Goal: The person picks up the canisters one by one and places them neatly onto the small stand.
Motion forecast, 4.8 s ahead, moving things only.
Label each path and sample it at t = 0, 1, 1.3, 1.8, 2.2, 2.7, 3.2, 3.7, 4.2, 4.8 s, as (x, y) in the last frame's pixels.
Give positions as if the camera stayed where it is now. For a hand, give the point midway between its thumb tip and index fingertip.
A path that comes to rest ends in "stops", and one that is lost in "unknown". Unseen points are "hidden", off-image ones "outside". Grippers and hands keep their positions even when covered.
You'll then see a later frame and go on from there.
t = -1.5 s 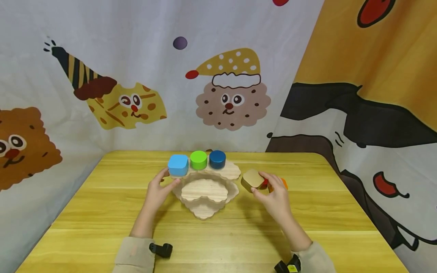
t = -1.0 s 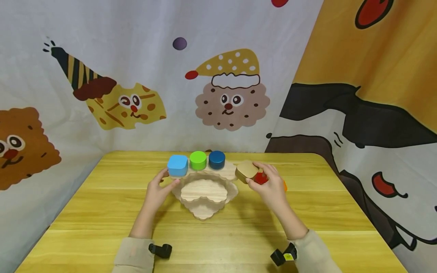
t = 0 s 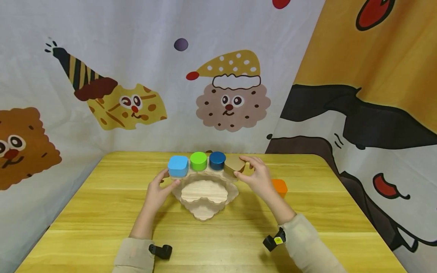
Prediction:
right hand: (238, 165) (236, 167) (241, 169) (262, 177) (273, 182) (277, 185) (278, 185) (279, 185) (277, 186) (271, 185)

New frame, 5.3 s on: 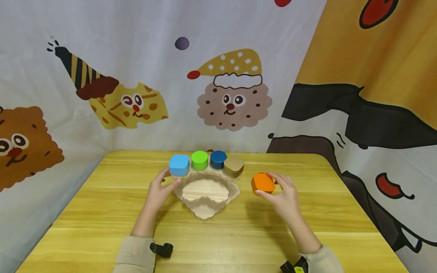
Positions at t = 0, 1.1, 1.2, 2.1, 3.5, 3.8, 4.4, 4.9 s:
orange square canister: (263, 184) (231, 184) (227, 185) (199, 186) (193, 188) stops
right hand: (263, 184) (229, 184) (225, 184) (196, 186) (190, 188) (190, 188) (210, 194) (234, 194)

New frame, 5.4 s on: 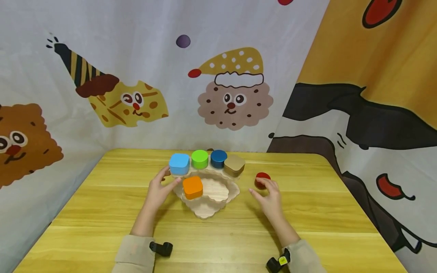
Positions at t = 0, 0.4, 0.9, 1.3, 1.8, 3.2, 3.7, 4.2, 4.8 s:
red round canister: (262, 180) (262, 180) (263, 180) (262, 180) (262, 181) (256, 176) (244, 180) (228, 185) (221, 189)
right hand: (254, 185) (263, 181) (265, 180) (265, 179) (264, 181) (258, 177) (245, 181) (227, 185) (221, 189)

